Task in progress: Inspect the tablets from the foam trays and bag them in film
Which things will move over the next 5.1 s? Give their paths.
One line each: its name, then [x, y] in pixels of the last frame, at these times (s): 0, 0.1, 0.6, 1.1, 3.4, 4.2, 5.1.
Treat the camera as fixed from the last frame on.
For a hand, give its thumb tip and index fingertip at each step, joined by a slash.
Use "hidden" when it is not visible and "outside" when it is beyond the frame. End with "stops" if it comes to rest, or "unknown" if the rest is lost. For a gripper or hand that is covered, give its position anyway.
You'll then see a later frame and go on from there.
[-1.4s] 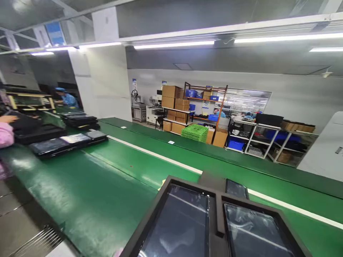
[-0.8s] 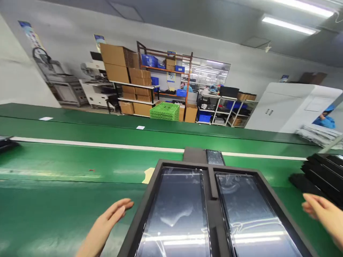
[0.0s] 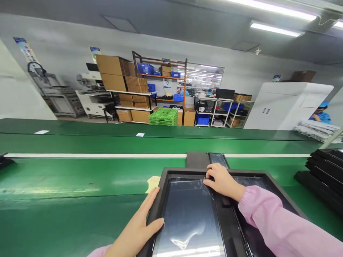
dark grey tablet: [189, 218] [189, 218] [189, 218] [189, 218] [189, 218] [189, 218] [184, 239]
clear plastic film: [189, 218] [189, 215] [182, 225] [172, 240] [187, 196] [187, 196] [186, 231]
clear plastic film: [257, 196] [257, 196] [257, 196] [257, 196] [278, 226] [268, 194] hidden
left hand: [161, 215]/[158, 189] [162, 215]/[158, 186] [159, 225]/[162, 237] [169, 189]/[162, 167] [227, 215]/[228, 192] [227, 210]/[241, 205] [152, 217]/[165, 206]

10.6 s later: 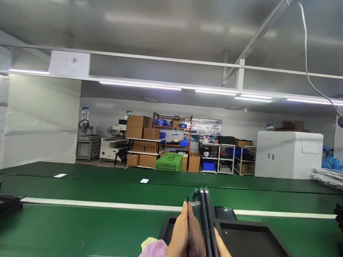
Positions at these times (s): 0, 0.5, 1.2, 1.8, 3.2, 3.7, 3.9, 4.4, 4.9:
dark grey tablet: hidden [213, 218] [207, 233] [208, 234] [209, 245] [224, 250] [227, 256] outside outside
dark grey tablet: hidden [204, 220] [201, 233] [202, 234] [203, 245] [217, 251] [220, 256] outside outside

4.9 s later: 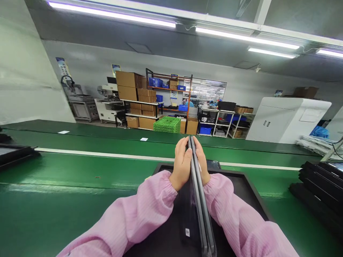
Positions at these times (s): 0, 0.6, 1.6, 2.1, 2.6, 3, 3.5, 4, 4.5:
dark grey tablet: [204, 196] [202, 202] [207, 183] [210, 178] [218, 172] [219, 163] [222, 164] [223, 164] [225, 173]
dark grey tablet: [194, 198] [193, 204] [197, 184] [198, 182] [199, 180] [201, 170] [203, 172] [203, 171] [205, 176]
right hand: [197, 148]/[193, 137] [198, 151]/[193, 137] [201, 142]/[199, 133] [201, 137]/[198, 131] [199, 135]/[200, 134] [218, 163]/[215, 162] [215, 163]/[210, 169] [216, 168]/[217, 174] [214, 178]/[225, 186]

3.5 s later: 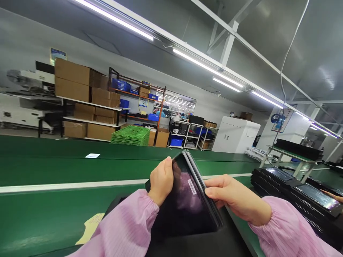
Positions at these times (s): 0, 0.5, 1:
dark grey tablet: [205, 188] [206, 189] [210, 199]
dark grey tablet: [185, 201] [186, 201] [188, 208]
right hand: [203, 193]/[195, 199] [204, 198]/[203, 204] [204, 212]/[213, 219]

